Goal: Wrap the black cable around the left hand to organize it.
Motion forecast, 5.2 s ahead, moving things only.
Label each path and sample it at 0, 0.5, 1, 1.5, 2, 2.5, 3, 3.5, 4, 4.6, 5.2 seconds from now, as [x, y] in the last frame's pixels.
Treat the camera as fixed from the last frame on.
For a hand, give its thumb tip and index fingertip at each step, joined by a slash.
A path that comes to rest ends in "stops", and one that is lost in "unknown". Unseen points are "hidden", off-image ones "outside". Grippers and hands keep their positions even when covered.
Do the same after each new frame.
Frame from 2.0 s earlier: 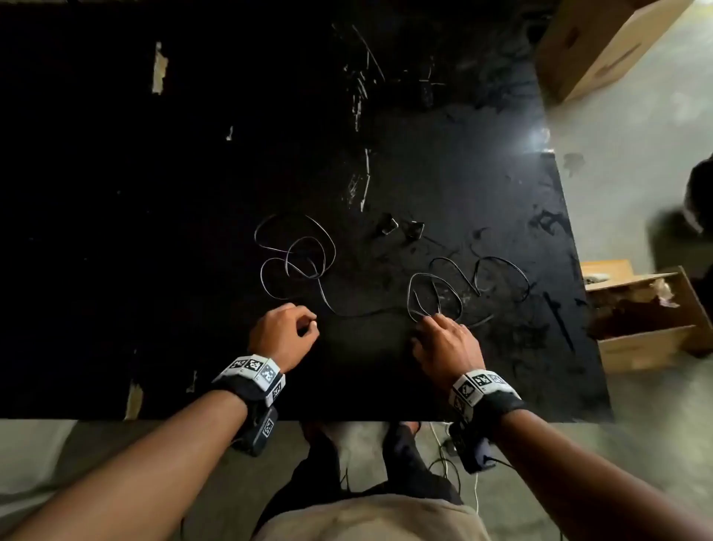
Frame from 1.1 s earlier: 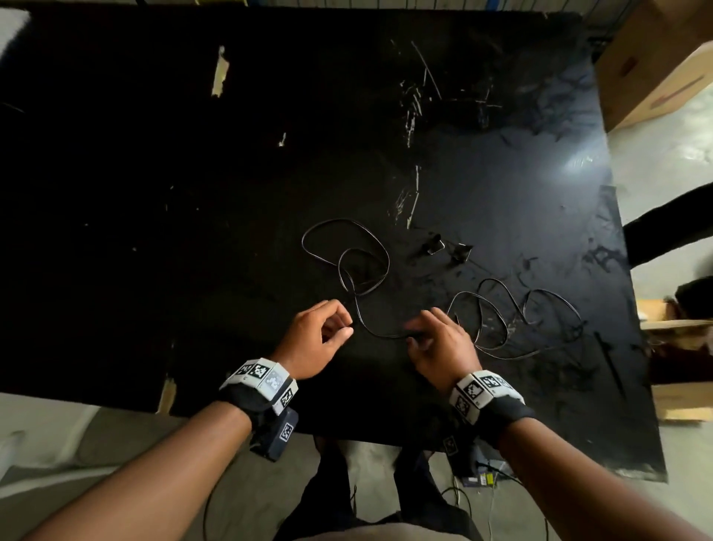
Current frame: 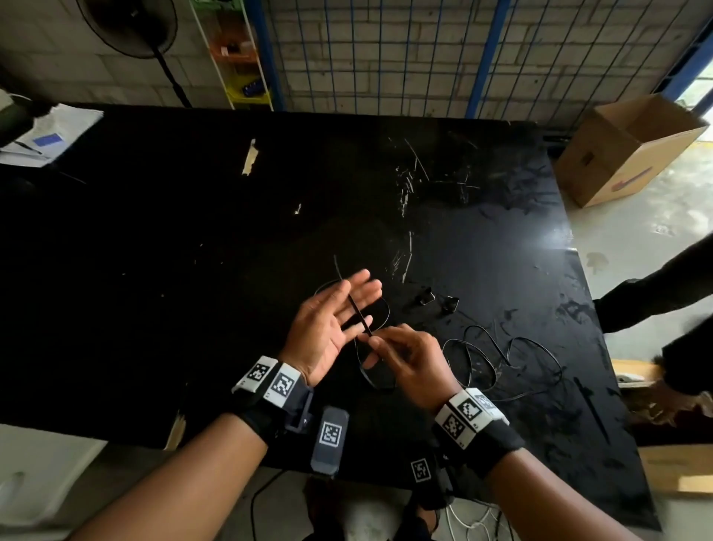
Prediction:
thin black cable: [373, 335] [363, 319] [354, 324] [360, 341] [334, 286] [316, 268] [368, 328] [348, 308] [326, 278] [313, 259] [363, 347]
left hand: [342, 287]/[364, 277] [285, 239]/[310, 222] [314, 250]/[346, 236] [366, 315]/[387, 315] [285, 233]/[311, 217] [262, 201]/[295, 181] [371, 308]/[404, 306] [346, 277]/[367, 268] [308, 242]/[335, 230] [293, 215]/[334, 198] [379, 324]/[398, 334]
right hand: [374, 337]/[362, 340] [393, 334]/[384, 328] [402, 314]/[401, 327] [376, 293]/[380, 298] [375, 330]/[356, 320] [395, 315]/[387, 324] [386, 269]/[397, 280] [370, 294]/[353, 292] [387, 326]/[367, 321] [377, 324]/[366, 330] [371, 281]/[386, 290]

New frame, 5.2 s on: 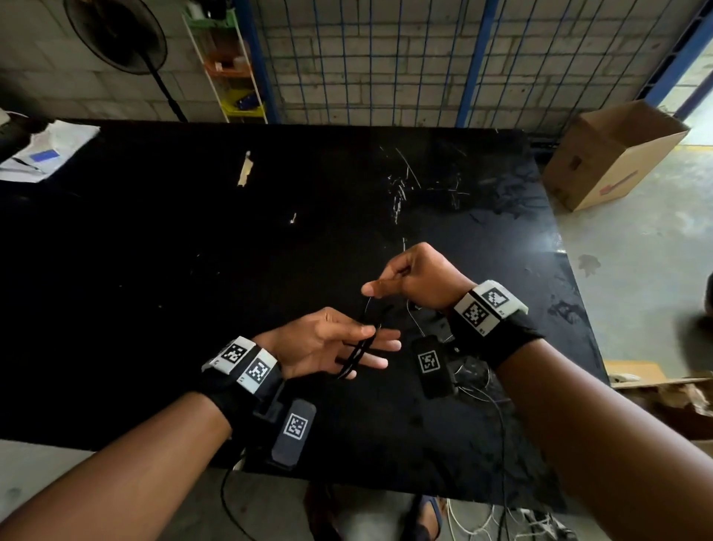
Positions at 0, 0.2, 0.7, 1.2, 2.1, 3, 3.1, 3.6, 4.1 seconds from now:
thin black cable: [359, 350] [349, 334] [327, 289] [317, 271] [346, 352] [291, 242] [298, 247] [351, 345] [325, 276]
left hand: [373, 327]/[392, 336] [361, 311]/[382, 315] [317, 260]/[343, 253] [296, 235]/[329, 223] [358, 329]/[379, 333] [263, 210]/[295, 191] [275, 212]/[311, 194] [354, 315]/[380, 316] [308, 250]/[332, 239]
right hand: [365, 285]/[379, 294] [369, 280]/[380, 297] [376, 301]/[361, 295] [363, 344]/[348, 350] [367, 292]/[394, 307] [369, 342]/[354, 341] [370, 340]/[361, 348] [373, 276]/[387, 285] [357, 314]/[338, 305]

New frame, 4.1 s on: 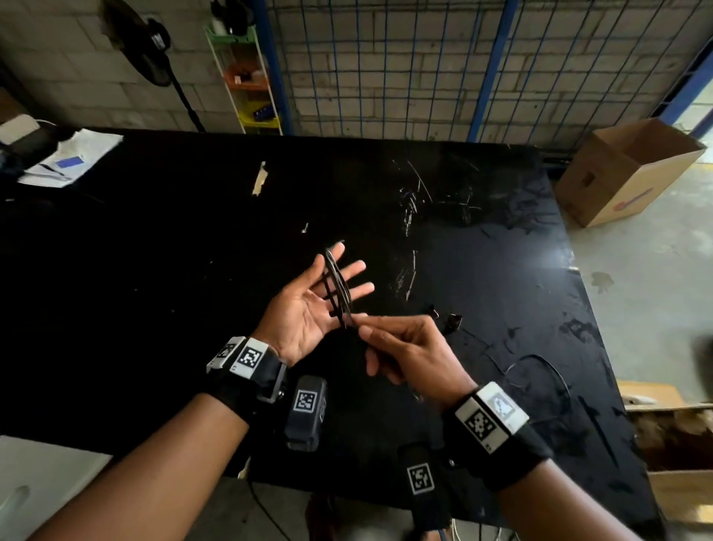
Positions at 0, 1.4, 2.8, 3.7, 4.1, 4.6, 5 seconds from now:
thin black cable: [338, 288] [330, 296] [335, 282] [365, 343] [344, 305] [321, 258] [312, 264]
left hand: [322, 261]/[344, 251] [316, 269]/[337, 260] [315, 254]/[339, 244] [364, 327]/[390, 333] [343, 297]/[357, 298] [289, 230]/[322, 214] [297, 227]/[339, 217]
right hand: [368, 327]/[350, 317] [373, 316]/[359, 310] [376, 311]/[361, 304] [383, 297]/[383, 301] [383, 293]/[370, 290] [362, 337]/[347, 332] [386, 323]/[382, 337]

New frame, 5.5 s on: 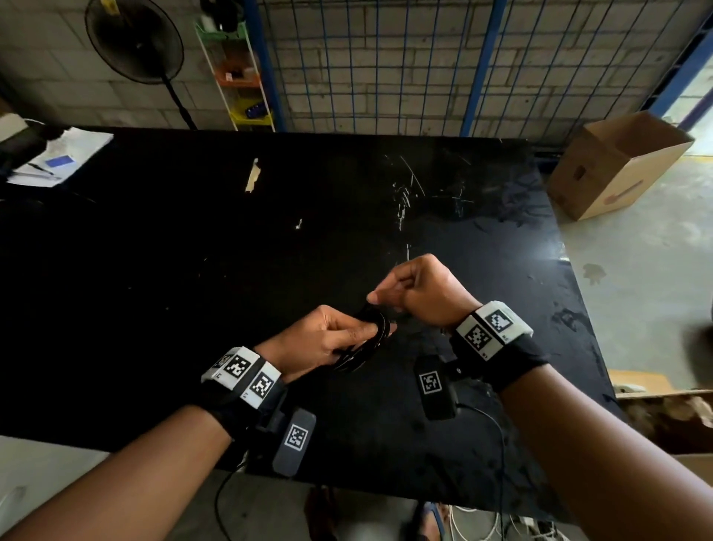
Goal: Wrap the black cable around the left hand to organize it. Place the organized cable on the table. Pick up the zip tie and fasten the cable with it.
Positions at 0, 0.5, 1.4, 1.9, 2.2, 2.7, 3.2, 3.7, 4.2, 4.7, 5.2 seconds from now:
thin black cable: [369, 338] [338, 302] [338, 279] [352, 283] [371, 305] [383, 354] [380, 368] [356, 331] [343, 320] [342, 319] [347, 330]
black cable tie strap: [424, 304] [424, 304] [424, 304] [424, 304] [424, 304] [424, 304] [424, 304] [420, 304] [391, 285] [354, 328] [354, 326]
left hand: [372, 325]/[389, 330] [328, 278]/[347, 271] [322, 260]/[335, 249] [335, 275]/[351, 264] [325, 292]/[335, 287] [385, 332]/[392, 323] [384, 340]/[392, 338] [349, 310]/[355, 306] [337, 302]/[339, 292] [332, 300]/[334, 302] [341, 306]/[344, 308]
right hand: [369, 295]/[378, 300] [372, 298]/[364, 302] [359, 310]/[359, 305] [362, 312]/[370, 314] [389, 317]/[401, 322] [394, 341]/[399, 337] [394, 349]/[394, 348] [412, 301]/[420, 306] [400, 293]/[400, 292] [373, 343]/[368, 338] [360, 333]/[359, 331]

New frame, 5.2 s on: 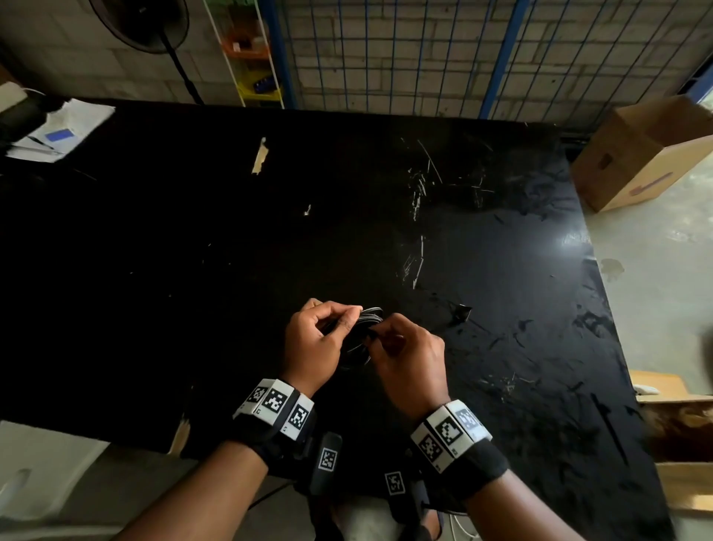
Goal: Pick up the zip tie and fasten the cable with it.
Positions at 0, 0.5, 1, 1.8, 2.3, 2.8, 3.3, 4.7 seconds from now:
thin black cable: [359, 335] [372, 334] [374, 351] [383, 354] [391, 312] [387, 329] [392, 326] [387, 340]
black cable tie strap: [368, 332] [370, 306] [389, 327] [390, 321] [358, 287] [355, 351] [392, 363] [402, 364]
left hand: [353, 308]/[357, 310] [365, 313]/[369, 320] [380, 335]/[382, 330] [390, 333]/[387, 328] [364, 297]/[366, 295] [377, 305]/[387, 304] [365, 309]/[371, 302] [379, 318]/[383, 315]
right hand: [374, 339]/[372, 337] [385, 337]/[385, 329] [396, 339]/[397, 334] [397, 324]/[410, 299] [403, 329]/[411, 329] [403, 325]/[401, 308] [425, 318]/[414, 301] [463, 314]/[462, 312]

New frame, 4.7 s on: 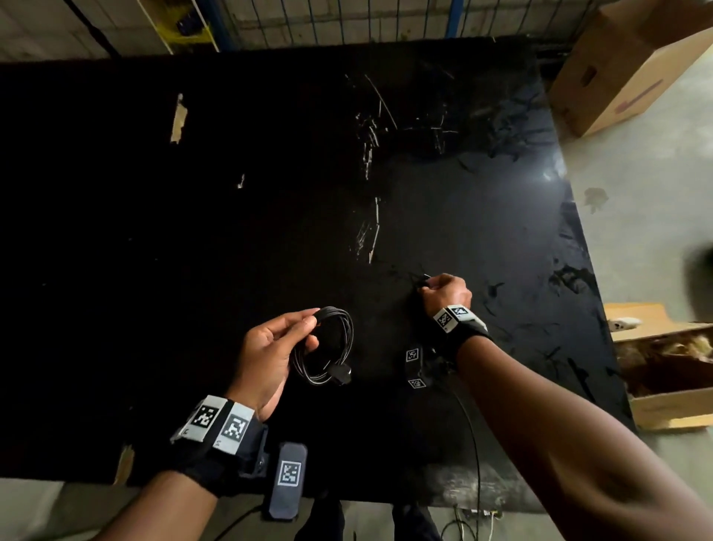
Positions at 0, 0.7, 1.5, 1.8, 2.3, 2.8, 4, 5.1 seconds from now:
thin black cable: [323, 346] [309, 341] [305, 351] [315, 340] [312, 349] [298, 370] [336, 342] [365, 304]
black cable tie strap: [341, 375] [325, 375] [315, 388] [312, 391] [308, 397] [303, 403] [327, 391] [337, 309]
black cable tie strap: [423, 283] [316, 350] [314, 329] [305, 308] [313, 314] [315, 332] [381, 302] [396, 310]
left hand: [310, 321]/[317, 314] [291, 317]/[296, 308] [284, 325]/[291, 316] [291, 323]/[288, 305] [293, 321]/[309, 307] [290, 342]/[302, 328] [325, 390]/[318, 345] [338, 314]/[337, 301]
right hand: [425, 288]/[424, 284] [337, 365]/[327, 359] [317, 351]/[315, 342] [311, 347]/[321, 332] [323, 343]/[324, 340] [327, 348]/[332, 343] [374, 315]/[393, 304] [405, 310]/[401, 302]

